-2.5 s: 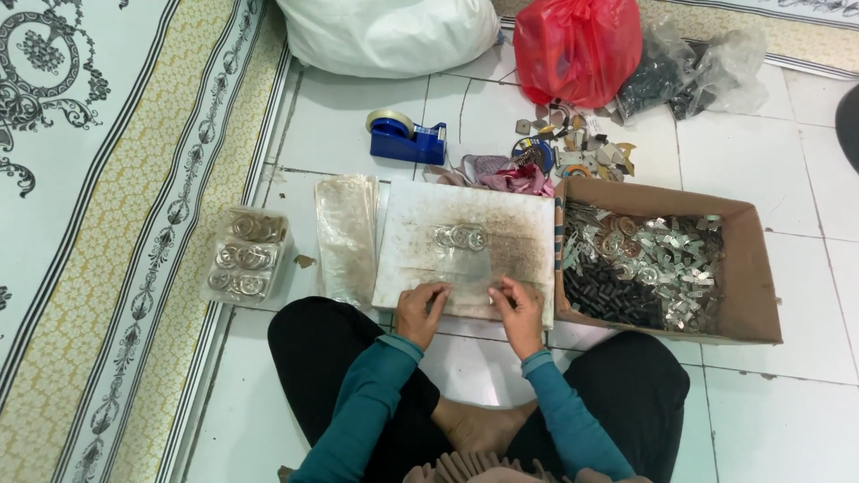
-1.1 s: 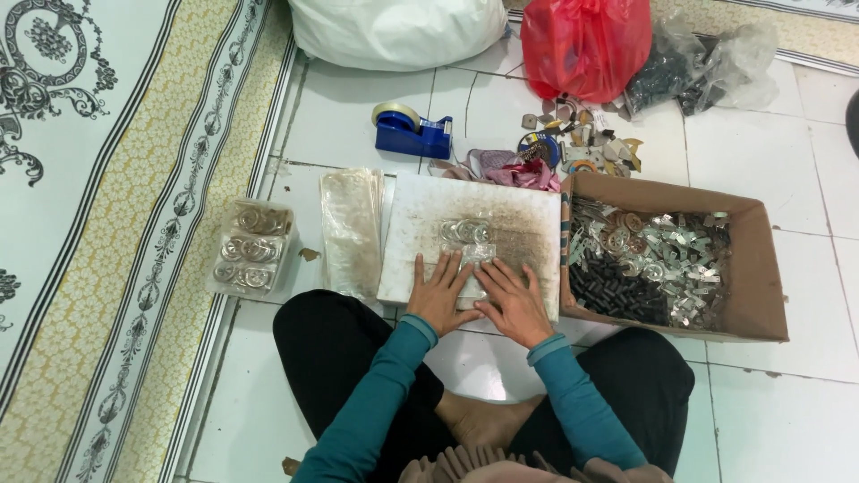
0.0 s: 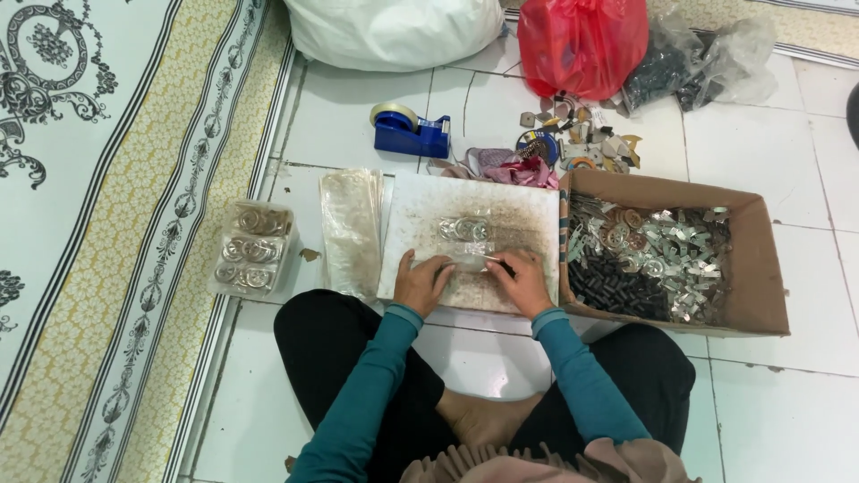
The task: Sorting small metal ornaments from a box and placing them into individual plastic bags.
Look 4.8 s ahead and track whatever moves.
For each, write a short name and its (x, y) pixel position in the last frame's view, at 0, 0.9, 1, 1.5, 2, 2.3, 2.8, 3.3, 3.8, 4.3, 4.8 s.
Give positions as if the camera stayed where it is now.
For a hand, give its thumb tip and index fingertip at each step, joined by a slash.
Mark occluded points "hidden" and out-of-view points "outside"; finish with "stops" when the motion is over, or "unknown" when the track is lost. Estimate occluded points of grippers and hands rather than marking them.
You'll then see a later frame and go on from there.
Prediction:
clear plastic bag of ring ornaments: (467, 244) (466, 242) (466, 241) (465, 241) (466, 236) (467, 231) (470, 227) (471, 228) (467, 225) (468, 227) (470, 231)
left hand: (454, 269)/(450, 262) (459, 275)/(456, 246) (465, 278)/(464, 249) (465, 273)/(463, 251) (451, 250)/(456, 241) (447, 225)/(444, 228) (448, 229)/(450, 210) (480, 253)/(470, 223) (474, 253)/(470, 223) (476, 253)/(477, 223) (480, 259)/(477, 226)
right hand: (488, 263)/(490, 263) (491, 260)/(480, 253) (491, 262)/(480, 253) (483, 272)/(480, 251) (491, 248)/(494, 249) (486, 228)/(493, 240) (483, 222)/(493, 238) (478, 218)/(494, 231) (473, 232)/(477, 211) (492, 184)/(489, 177) (443, 119)/(441, 119)

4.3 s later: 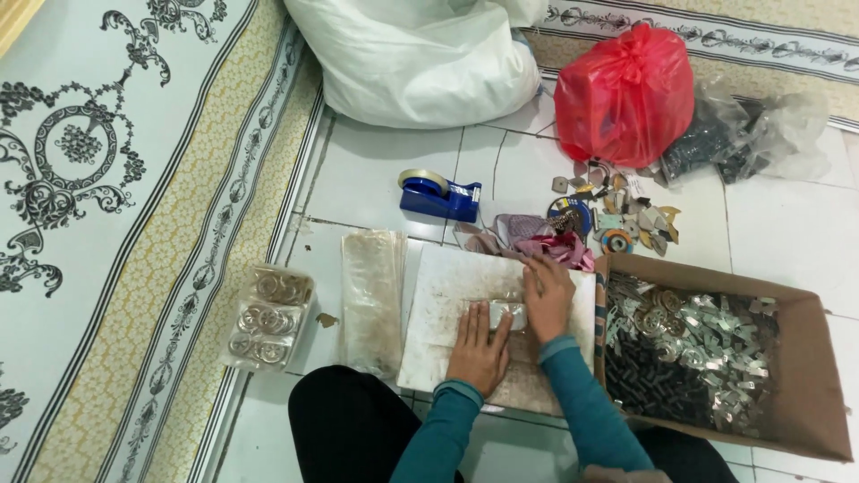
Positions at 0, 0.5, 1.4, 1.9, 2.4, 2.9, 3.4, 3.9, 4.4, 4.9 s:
strip of clear tape: hidden (465, 187) (469, 189) (481, 197) (493, 208) (507, 218) (509, 299) (505, 301) hidden hidden
left hand: (507, 343)/(511, 314) (511, 347)/(510, 314) (510, 348)/(511, 313) (511, 348)/(510, 313) (511, 348)/(510, 312) (504, 348)/(510, 312) (506, 337)/(506, 309) (504, 336)/(495, 302) stops
right hand: (527, 269)/(524, 261) (474, 187)/(472, 185) (471, 187)/(477, 192) (484, 199)/(487, 202) (486, 200)/(487, 203) (509, 211)/(508, 205) (514, 303)/(516, 292) (502, 307)/(511, 290) (501, 300)/(512, 290) (493, 293)/(514, 275)

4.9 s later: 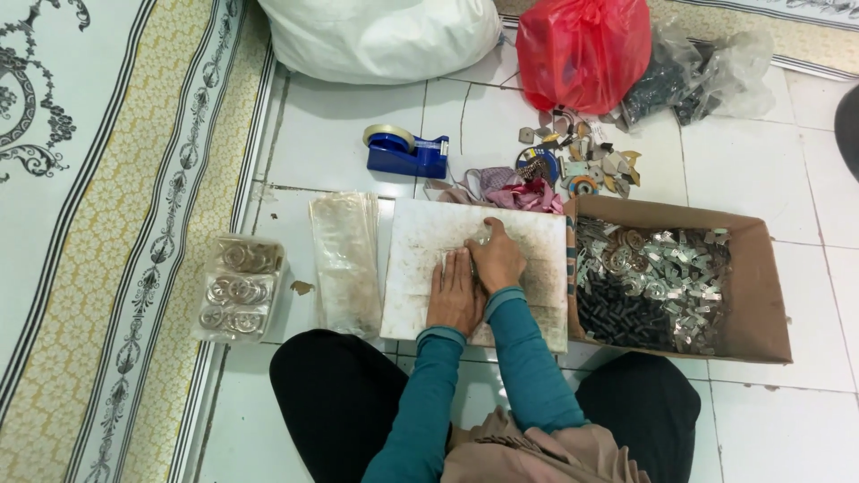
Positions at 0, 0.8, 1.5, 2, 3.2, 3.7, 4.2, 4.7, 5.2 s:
clear plastic bag of ring ornaments: (471, 256) (476, 259) (477, 257) (482, 263) (493, 285) (410, 310) (258, 314) (243, 267) (250, 264)
left hand: (480, 286)/(468, 253) (478, 285)/(468, 252) (478, 283)/(477, 257) (475, 277)/(478, 255) (470, 258)/(459, 247) (403, 278)/(402, 279) (270, 298)/(246, 293) (236, 270)/(230, 255) (278, 268)/(267, 246)
right hand: (467, 243)/(486, 224) (473, 258)/(503, 235) (494, 280)/(472, 246) (519, 288)/(502, 238) (516, 268)/(514, 267) (424, 299)/(429, 266) (296, 318)/(286, 294) (288, 278)/(278, 251) (316, 287)/(301, 270)

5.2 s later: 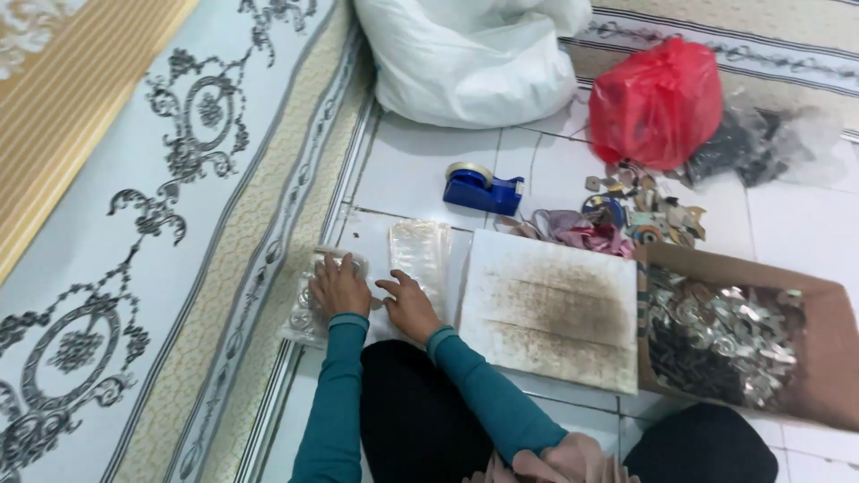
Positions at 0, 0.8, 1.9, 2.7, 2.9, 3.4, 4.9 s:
pink cloth: (600, 237) (590, 235) (592, 349) (603, 381) (594, 380) (586, 376) (619, 408)
left hand: (354, 277)/(346, 256) (582, 258)/(586, 248) (574, 388)/(575, 357) (576, 371)/(580, 386) (594, 381)/(608, 373) (592, 374)/(587, 355) (612, 376)/(624, 399)
right hand: (388, 297)/(375, 280) (621, 236)/(624, 233) (632, 376)/(629, 352) (628, 430)/(608, 406) (630, 416)/(635, 366) (583, 410)/(590, 370) (636, 383)/(647, 390)

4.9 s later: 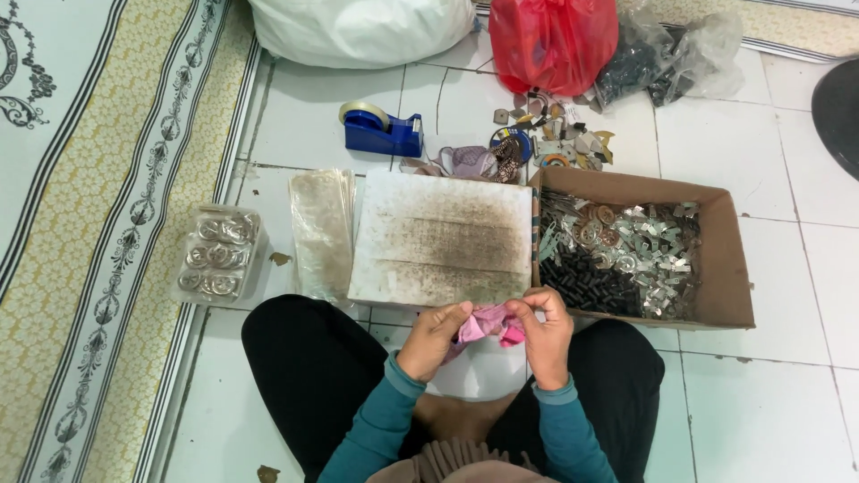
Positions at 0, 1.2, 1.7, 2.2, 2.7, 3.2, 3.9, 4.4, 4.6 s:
pink cloth: (487, 325) (482, 311) (535, 294) (491, 295) (482, 293) (504, 308) (438, 300) (445, 312) (479, 317)
left hand: (476, 295)/(487, 315) (472, 316)/(468, 286) (443, 305)/(448, 265) (459, 306)/(472, 273) (446, 297)/(461, 280) (471, 317)/(464, 295) (433, 298)/(435, 281) (460, 304)/(456, 284) (459, 309)/(462, 285)
right hand: (508, 301)/(520, 307) (492, 309)/(487, 309) (561, 282)/(548, 293) (514, 294)/(502, 303) (491, 292)/(489, 285) (521, 310)/(519, 283) (458, 326)/(440, 328) (481, 309)/(459, 305) (484, 312)/(485, 301)

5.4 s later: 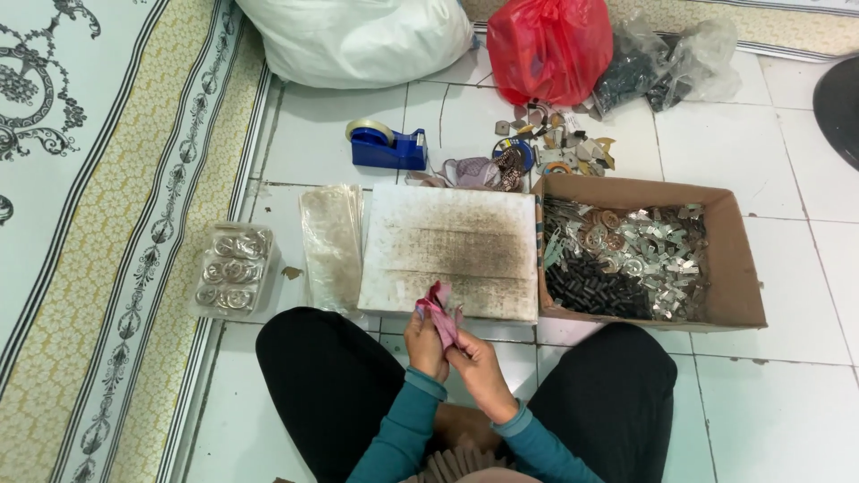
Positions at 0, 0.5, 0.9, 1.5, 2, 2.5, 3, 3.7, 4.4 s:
pink cloth: (439, 314) (466, 299) (474, 251) (502, 178) (483, 180) stops
round silver ring ornament: hidden hidden hidden hidden hidden hidden (601, 222) (446, 214) (449, 218)
left hand: (429, 307)/(439, 300) (462, 308)/(477, 298) (465, 247)/(479, 244) (498, 178)/(491, 163) (596, 238)/(602, 229) (584, 249)/(582, 242) (594, 222)/(593, 218) (437, 218)/(435, 218) (578, 227)/(589, 224)
right hand: (445, 348)/(432, 341) (470, 312)/(468, 293) (496, 279)/(491, 279) (565, 245)/(563, 240) (634, 234)/(638, 228) (599, 256)/(603, 252) (604, 223)/(613, 218) (453, 217)/(455, 216) (630, 228)/(631, 224)

